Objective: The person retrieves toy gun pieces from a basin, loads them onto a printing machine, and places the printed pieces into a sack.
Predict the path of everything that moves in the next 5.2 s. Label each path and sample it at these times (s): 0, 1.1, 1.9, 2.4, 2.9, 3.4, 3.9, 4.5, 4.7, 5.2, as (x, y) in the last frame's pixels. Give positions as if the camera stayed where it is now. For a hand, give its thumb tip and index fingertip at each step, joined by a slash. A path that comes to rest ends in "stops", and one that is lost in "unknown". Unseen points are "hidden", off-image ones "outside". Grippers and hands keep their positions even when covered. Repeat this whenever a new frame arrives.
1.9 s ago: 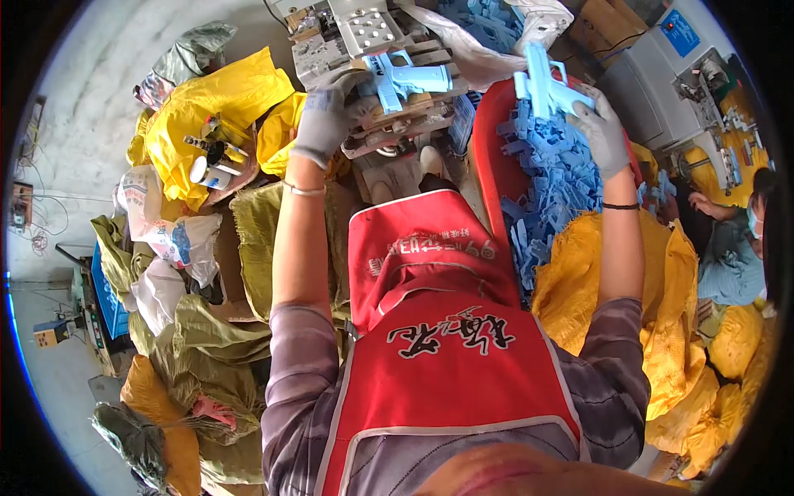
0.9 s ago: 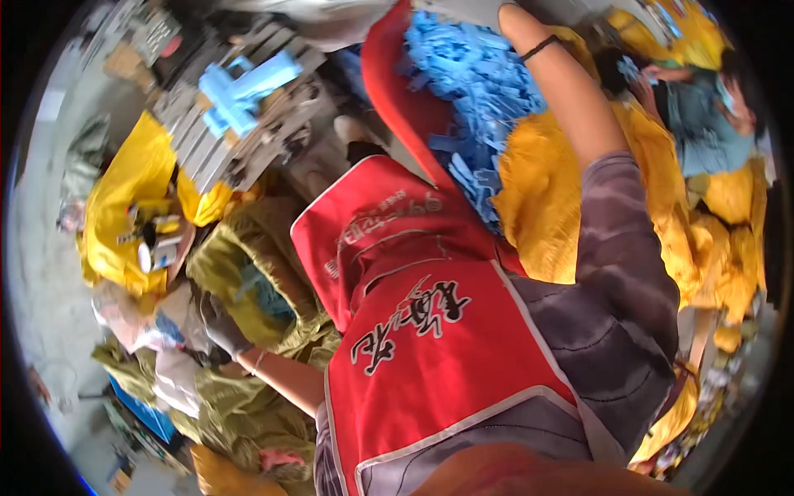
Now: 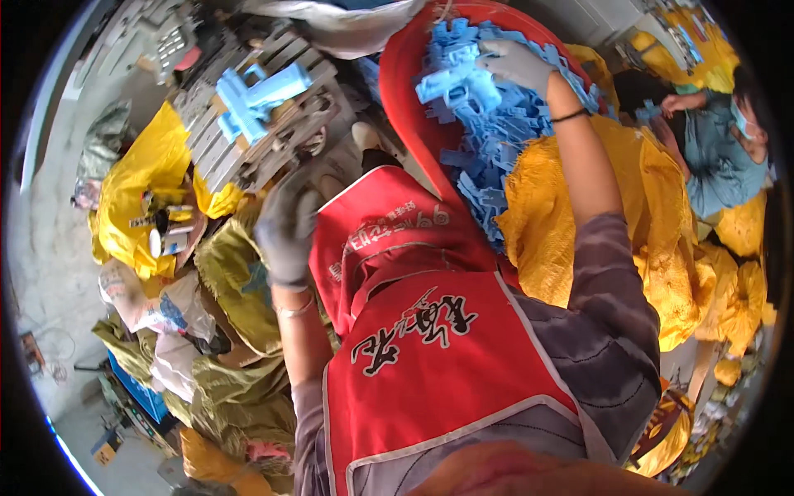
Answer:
light blue toy gun piece: (256, 98) (256, 98) (203, 261) hidden hidden hidden hidden hidden hidden hidden
light blue toy gun piece: (462, 78) (420, 91) (256, 102) (256, 102) (256, 102) (256, 102) (256, 102) (195, 242) (205, 272) hidden
light blue toy gun piece: hidden hidden hidden hidden hidden (453, 24) (440, 25) (258, 101) stops
left hand: (313, 192)/(304, 172) (243, 132)/(230, 115) (209, 289)/(200, 285) (236, 269)/(233, 260) (228, 242)/(225, 232) (210, 158)/(196, 146) (247, 132)/(227, 113) (201, 271)/(190, 267) (211, 297)/(200, 292) (228, 278)/(224, 273)
right hand: (476, 65)/(471, 53) (458, 99)/(427, 88) (319, 60)/(297, 37) (499, 94)/(498, 86) (483, 88)/(473, 83) (489, 38)/(473, 31) (489, 41)/(460, 36) (297, 92)/(263, 85) (331, 56)/(309, 42) (439, 104)/(434, 97)

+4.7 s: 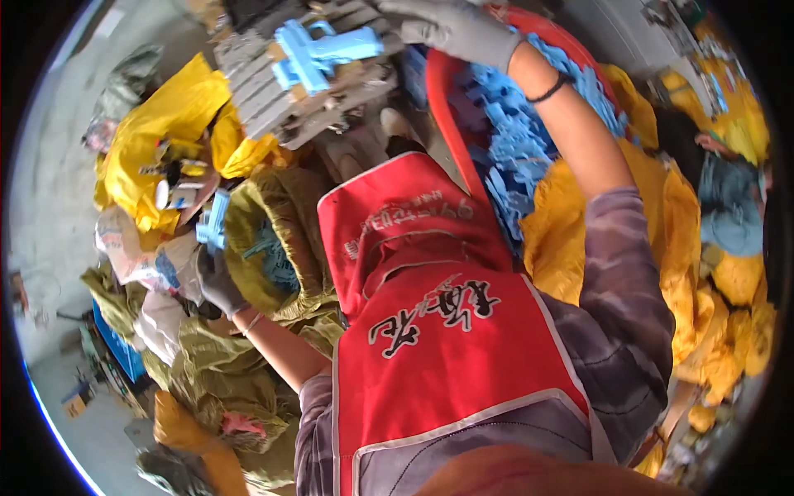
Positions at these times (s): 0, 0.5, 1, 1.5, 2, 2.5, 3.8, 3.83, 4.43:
light blue toy gun piece: (316, 55) (316, 55) (316, 55) (316, 55) (316, 55) (267, 67) hidden hidden hidden
light blue toy gun piece: hidden hidden hidden hidden (505, 40) (362, 20) (318, 53) stops
left hand: (215, 249)/(205, 243) (239, 233)/(235, 226) (264, 217)/(263, 209) (248, 184)/(243, 172) (296, 85)/(280, 60) (254, 109)/(233, 95) (255, 217)/(252, 207) (253, 216)/(250, 206) (244, 124)/(241, 110)
right hand: (411, 30)/(391, 11) (479, 105)/(475, 98) (476, 101)/(478, 98) (514, 108)/(519, 102) (534, 59)/(520, 49) (401, 36)/(390, 8) (516, 118)/(519, 112) (521, 116)/(523, 111) (529, 85)/(525, 65)

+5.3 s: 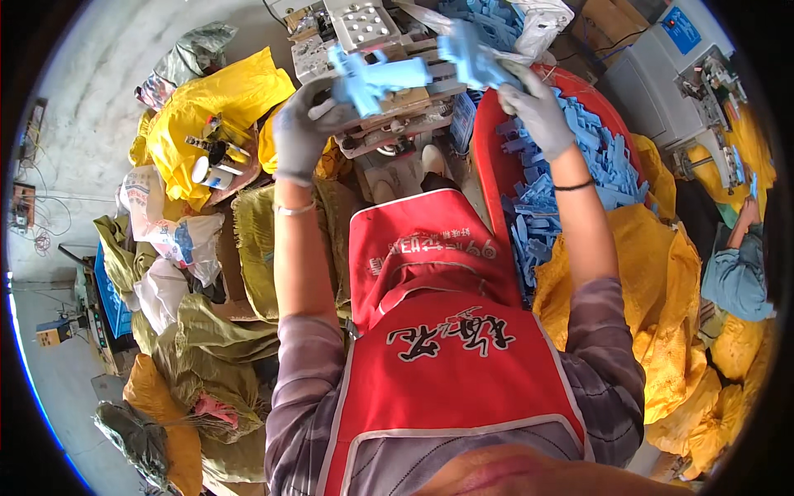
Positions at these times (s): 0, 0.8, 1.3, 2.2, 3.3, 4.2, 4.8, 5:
light blue toy gun piece: (372, 79) (280, 233) hidden hidden hidden hidden hidden hidden
light blue toy gun piece: (473, 58) (394, 79) (394, 79) (394, 79) (274, 163) hidden hidden hidden
light blue toy gun piece: hidden hidden hidden (552, 114) (394, 81) stops
left hand: (347, 107)/(329, 84) (250, 242)/(243, 236) (289, 217)/(288, 210) (345, 107)/(338, 89) (264, 194)/(253, 185) (289, 211)/(286, 202) (318, 124)/(311, 109) (343, 108)/(332, 92)
right hand: (504, 89)/(497, 66) (539, 142)/(541, 137) (531, 193)/(544, 187) (573, 134)/(560, 126) (431, 93)/(411, 72) (525, 177)/(522, 164) (580, 116)/(565, 111) (577, 123)/(561, 114)

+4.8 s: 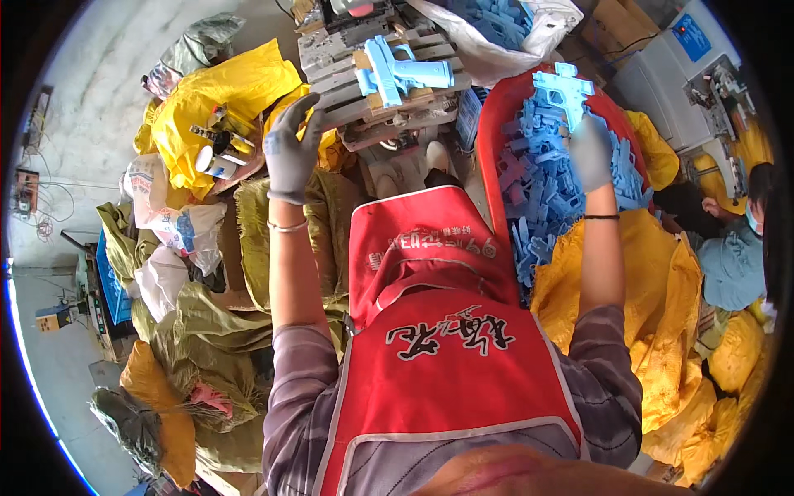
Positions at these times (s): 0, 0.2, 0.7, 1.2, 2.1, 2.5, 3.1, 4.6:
light blue toy gun piece: (398, 72) (398, 72) (398, 72) (359, 65) hidden hidden hidden hidden
light blue toy gun piece: (566, 91) (563, 92) (557, 101) (483, 54) (386, 70) (386, 70) (386, 70) (260, 182)
light blue toy gun piece: hidden hidden hidden hidden hidden hidden (552, 121) (401, 73)
left hand: (320, 113)/(314, 99) (346, 99)/(336, 83) (373, 94)/(359, 69) (332, 97)/(316, 76) (258, 223)/(253, 217) (301, 205)/(299, 197) (302, 173)/(301, 163) (254, 209)/(245, 201)
right hand: (586, 117)/(571, 111) (582, 124)/(567, 114) (575, 137)/(562, 125) (505, 87)/(508, 66) (522, 168)/(522, 165) (516, 163)/(517, 155) (559, 157)/(554, 148) (431, 86)/(416, 68)

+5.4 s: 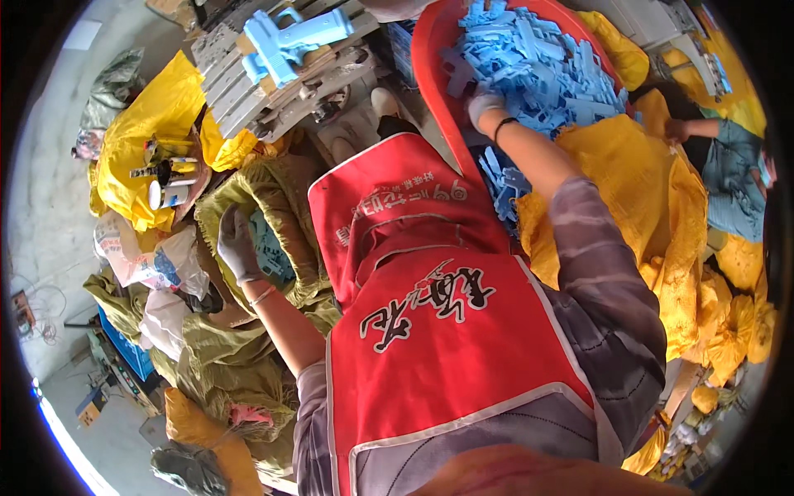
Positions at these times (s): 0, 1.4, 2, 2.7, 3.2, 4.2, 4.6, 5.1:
light blue toy gun piece: (287, 42) (287, 42) (195, 142) hidden hidden hidden hidden hidden
light blue toy gun piece: hidden (468, 19) (290, 32) (288, 43) (288, 43) (288, 43) (288, 43) (195, 191)
light blue toy gun piece: hidden hidden hidden hidden hidden outside outside (285, 42)
left hand: (237, 214)/(233, 206) (269, 75)/(247, 52) (200, 175)/(185, 168) (224, 239)/(222, 234) (230, 214)/(228, 206) (251, 89)/(232, 71) (264, 73)/(244, 53) (202, 219)/(191, 215)
right hand: (479, 114)/(480, 110) (517, 55)/(510, 36) (343, 26)/(327, 10) (494, 117)/(489, 111) (468, 109)/(462, 97) (542, 43)/(541, 24) (519, 42)/(517, 23) (338, 36)/(321, 20)

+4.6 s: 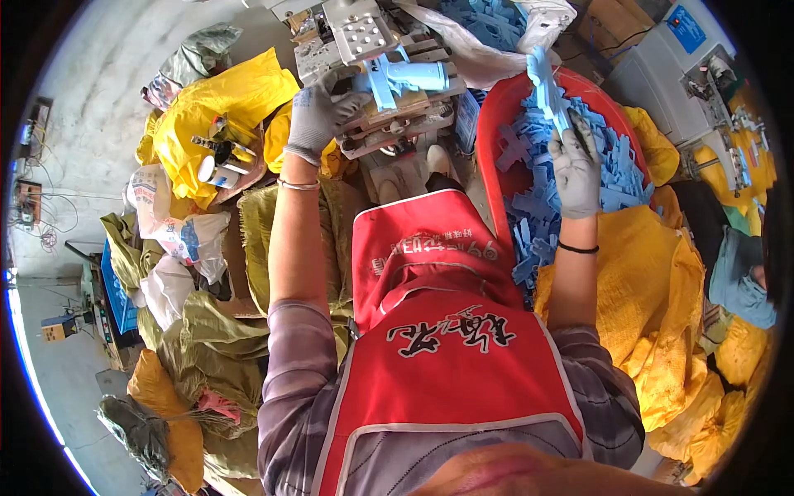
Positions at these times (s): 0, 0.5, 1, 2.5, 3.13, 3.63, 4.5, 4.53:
light blue toy gun piece: (396, 78) (264, 176) (292, 246) hidden hidden hidden hidden hidden
light blue toy gun piece: (546, 89) (395, 81) (395, 81) (395, 81) (395, 81) (396, 79) (251, 191) (250, 205)
light blue toy gun piece: hidden hidden hidden (530, 136) (540, 120) (500, 64) (388, 79) (388, 79)
left hand: (365, 99)/(352, 75) (257, 205)/(247, 197) (259, 236)/(254, 229) unknown
right hand: (570, 131)/(571, 114) (433, 90)/(422, 72) (513, 156)/(513, 152) (549, 154)/(548, 135) (556, 151)/(558, 135) (530, 104)/(525, 82) (460, 82)/(447, 58) (477, 78)/(466, 56)

